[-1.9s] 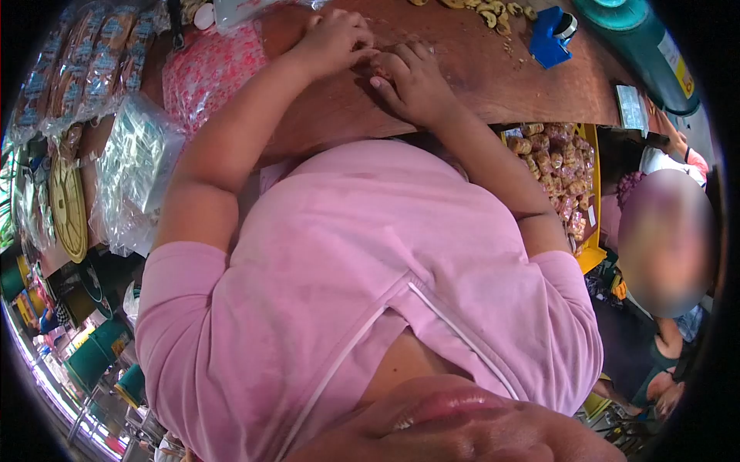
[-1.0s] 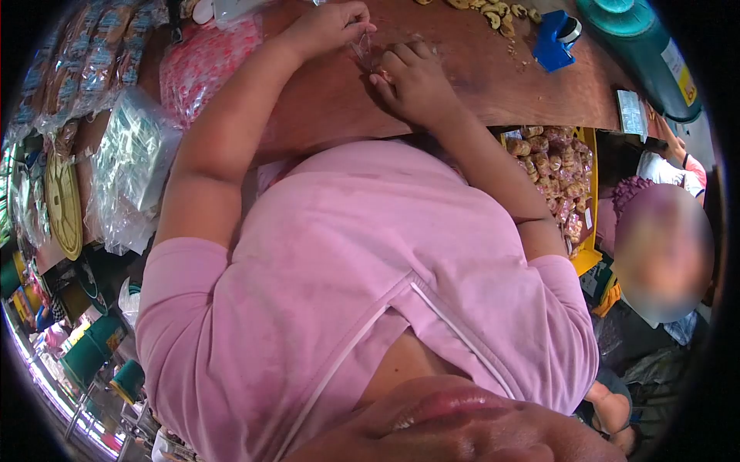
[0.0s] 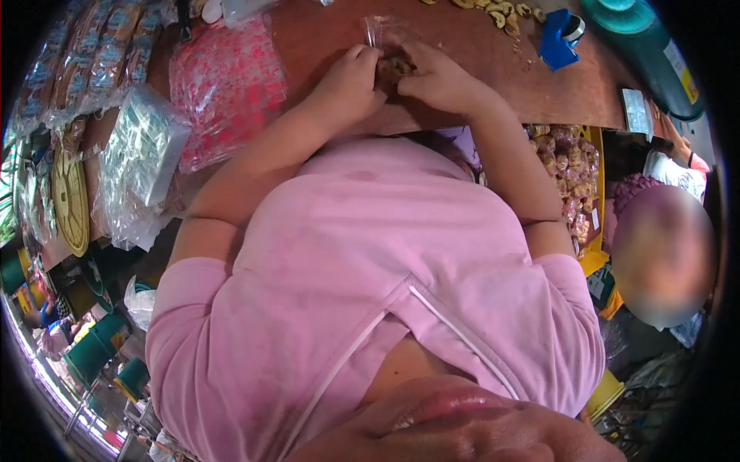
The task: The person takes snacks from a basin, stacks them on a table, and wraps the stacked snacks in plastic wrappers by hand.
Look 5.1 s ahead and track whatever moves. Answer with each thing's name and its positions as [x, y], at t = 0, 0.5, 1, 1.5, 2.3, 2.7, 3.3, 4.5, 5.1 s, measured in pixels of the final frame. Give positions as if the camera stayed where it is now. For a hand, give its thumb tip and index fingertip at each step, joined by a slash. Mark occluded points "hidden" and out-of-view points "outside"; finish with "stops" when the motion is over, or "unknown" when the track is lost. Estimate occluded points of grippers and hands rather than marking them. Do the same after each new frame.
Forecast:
stack of round biscuits: [392, 70] [405, 68] [407, 69] [409, 67] [408, 80] stops
clear red-printed plastic wrapper: [383, 49] [407, 50] [425, 69] [423, 62] [430, 80] [431, 80] [430, 74] [429, 69] [425, 74]
left hand: [381, 82]/[379, 56] [414, 76]/[401, 53] [419, 79]/[404, 57] [429, 81]/[413, 52] [418, 95]/[421, 80] [413, 98]/[416, 83] stops
right hand: [401, 83]/[380, 37] [427, 83]/[425, 25] [455, 86]/[452, 80] [424, 61]/[420, 59] [445, 107]/[446, 93] [441, 104]/[441, 94] [439, 100]/[438, 94] [449, 91]/[447, 82] [429, 70]/[428, 63]

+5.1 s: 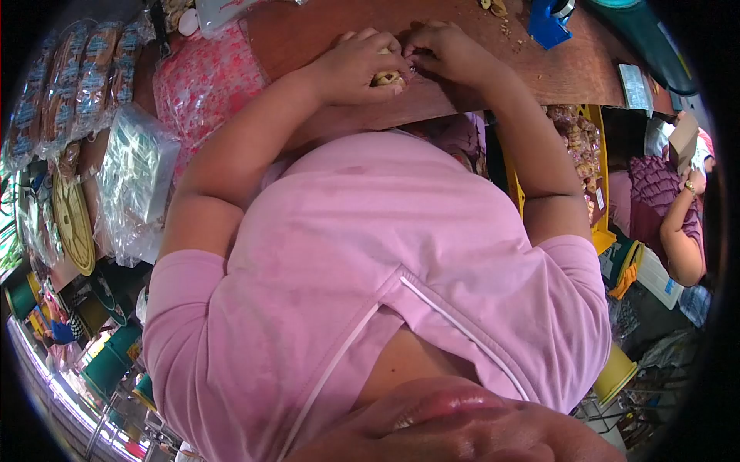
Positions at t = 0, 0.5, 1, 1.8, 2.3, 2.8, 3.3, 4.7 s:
stack of round biscuits: [387, 75] [391, 75] hidden hidden [395, 60] [394, 55] [387, 49] outside
clear red-printed plastic wrapper: [408, 64] [415, 54] [423, 49] [407, 34] [400, 51] [394, 45] [387, 40] outside
left hand: [396, 91]/[404, 77] [406, 84]/[402, 73] [415, 71]/[406, 69] [439, 67]/[411, 37] [393, 60]/[389, 33] [385, 58]/[375, 40] [383, 46]/[376, 38] [413, 11]/outside
right hand: [413, 59]/[411, 52] [444, 24]/[445, 11] [424, 59]/[420, 48] [409, 87]/[418, 61] [404, 78]/[413, 55] [406, 67]/[410, 45] [401, 47]/[405, 37] [570, 20]/[556, 14]

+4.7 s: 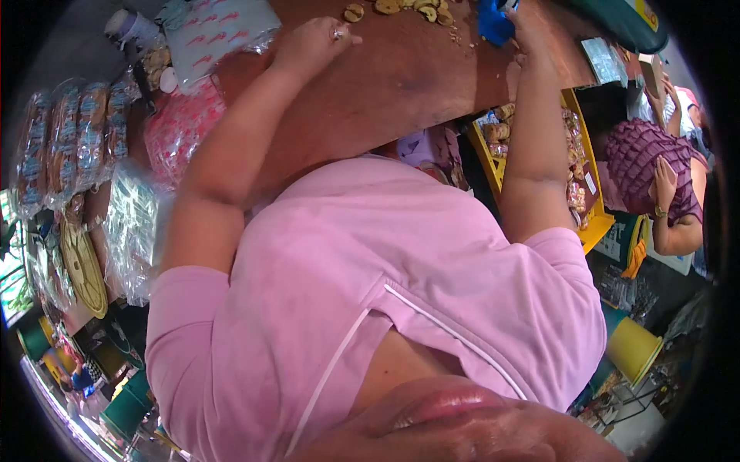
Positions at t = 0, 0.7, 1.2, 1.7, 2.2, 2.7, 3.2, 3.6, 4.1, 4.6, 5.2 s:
stack of round biscuits: [340, 33] [346, 41] [353, 70] [434, 85] [526, 123] hidden hidden hidden hidden hidden hidden
clear red-printed plastic wrapper: [340, 33] [346, 41] [353, 70] [434, 85] [526, 123] hidden hidden hidden hidden hidden hidden
stack of round biscuits: hidden hidden hidden hidden hidden hidden hidden hidden [389, 41] [358, 25] [369, 13]
left hand: [360, 42]/[334, 32] [339, 14]/[353, 27] [299, 38]/[367, 46] [413, 63]/[430, 71] outside [369, 298]/[387, 299] [205, 109]/[205, 120] [313, 56]/[326, 48] [304, 54]/[316, 48] [308, 57]/[319, 48] [313, 57]/[322, 53]
right hand: [517, 9]/[504, 8] [364, 60]/[375, 52] [361, 57]/[373, 64] [425, 115]/[450, 104] [523, 120]/[533, 111] outside [401, 42]/[407, 26] [406, 6]/outside [385, 42]/[383, 25] [353, 34]/[355, 8] [364, 35]/[362, 11]

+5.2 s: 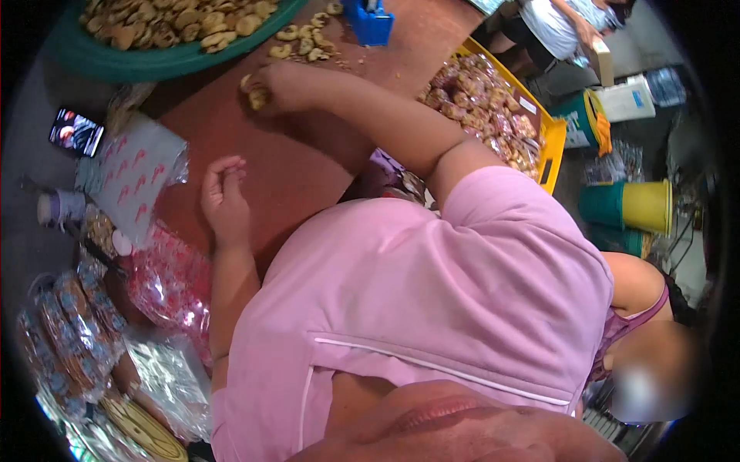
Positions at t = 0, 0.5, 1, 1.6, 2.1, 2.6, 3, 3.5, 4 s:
stack of round biscuits: [254, 91] [250, 108] [229, 190] [228, 184] [230, 183] [251, 198] [261, 209] [286, 81] [285, 137]
left hand: [232, 168]/[237, 161] [228, 166]/[231, 157] [187, 175]/[219, 168] [185, 167]/[223, 160] [192, 164]/[230, 157] [212, 165]/[253, 157] [183, 245]/[159, 237] [202, 287]/[196, 296] [199, 285]/[196, 288]
right hand: [262, 116]/[247, 92] [253, 126]/[232, 93] [248, 190]/[207, 174] [225, 93]/[220, 82] [241, 200]/[203, 159] [262, 217]/[217, 169] [274, 235]/[232, 177] [285, 100]/[281, 61] [285, 152]/[269, 111]

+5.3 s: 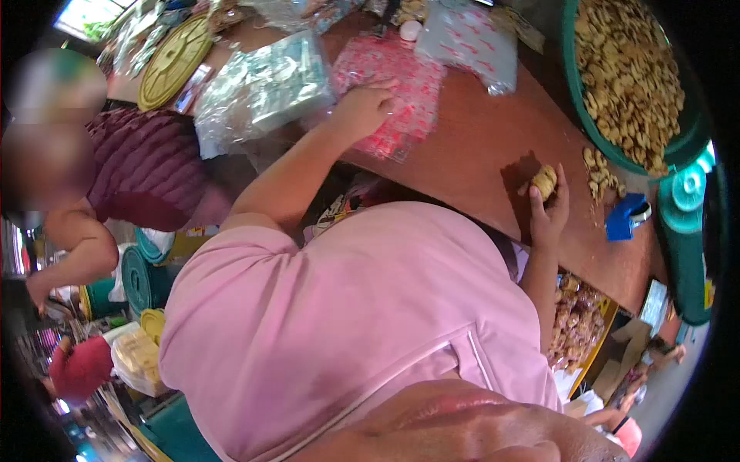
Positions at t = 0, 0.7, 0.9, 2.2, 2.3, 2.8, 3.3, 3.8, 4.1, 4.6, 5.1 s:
stack of round biscuits: [543, 182] [555, 182] [568, 187] [516, 185] [517, 184] [519, 184] [518, 184] [527, 187] [522, 191] [522, 199] [519, 200]
clear red-printed plastic wrapper: [391, 102] [522, 165] [529, 175] [528, 210] [530, 213] [525, 211] [517, 206] [518, 211] [521, 215] [528, 221] [528, 224]
left hand: [392, 107]/[393, 101] [510, 196]/[516, 181] [507, 206]/[523, 176] [499, 196]/[534, 175] [501, 194]/[537, 174] [501, 189]/[538, 181] [501, 187]/[538, 182] [514, 195]/[545, 176] [508, 200]/[538, 183] [506, 203]/[541, 194] [503, 207]/[541, 195]
right hand: [533, 186]/[557, 166] [545, 184]/[573, 170] [560, 187]/[582, 177] [524, 217]/[558, 194] [535, 239]/[543, 239] [536, 215]/[522, 227] [540, 206]/[526, 216] [504, 233]/[512, 213] [508, 248]/[512, 235] [534, 244]/[539, 237] [529, 247]/[534, 241]

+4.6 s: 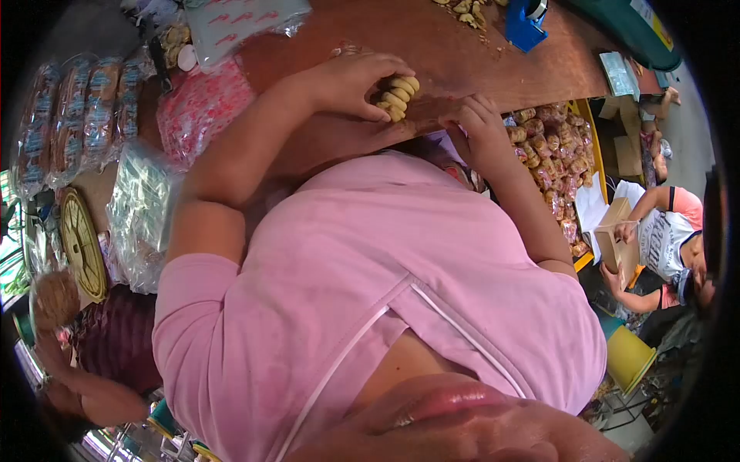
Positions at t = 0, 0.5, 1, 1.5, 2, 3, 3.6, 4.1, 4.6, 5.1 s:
stack of round biscuits: [397, 98] [396, 101] [404, 111] [406, 87] [403, 88] hidden hidden hidden hidden hidden
clear red-printed plastic wrapper: [421, 113] [423, 115] [435, 117] [432, 102] [418, 88] [409, 51] [413, 65] [384, 72] [367, 79] [365, 63]
left hand: [385, 116]/[411, 76] [387, 121]/[413, 76] [389, 127]/[422, 91] [393, 105]/[425, 68] [389, 101]/[418, 66] [380, 102]/[404, 36] [366, 124]/[366, 97] [369, 89]/[359, 79] [356, 84]/[355, 80] [352, 70]/[340, 63]
right hand: [446, 127]/[444, 118] [444, 134]/[442, 126] [453, 129]/[454, 123] [457, 117]/[453, 110] [429, 74]/[426, 74] [382, 97]/[381, 86] [374, 93]/[371, 83] [376, 90]/[373, 77] [373, 88]/[372, 76] [369, 99]/[370, 83]

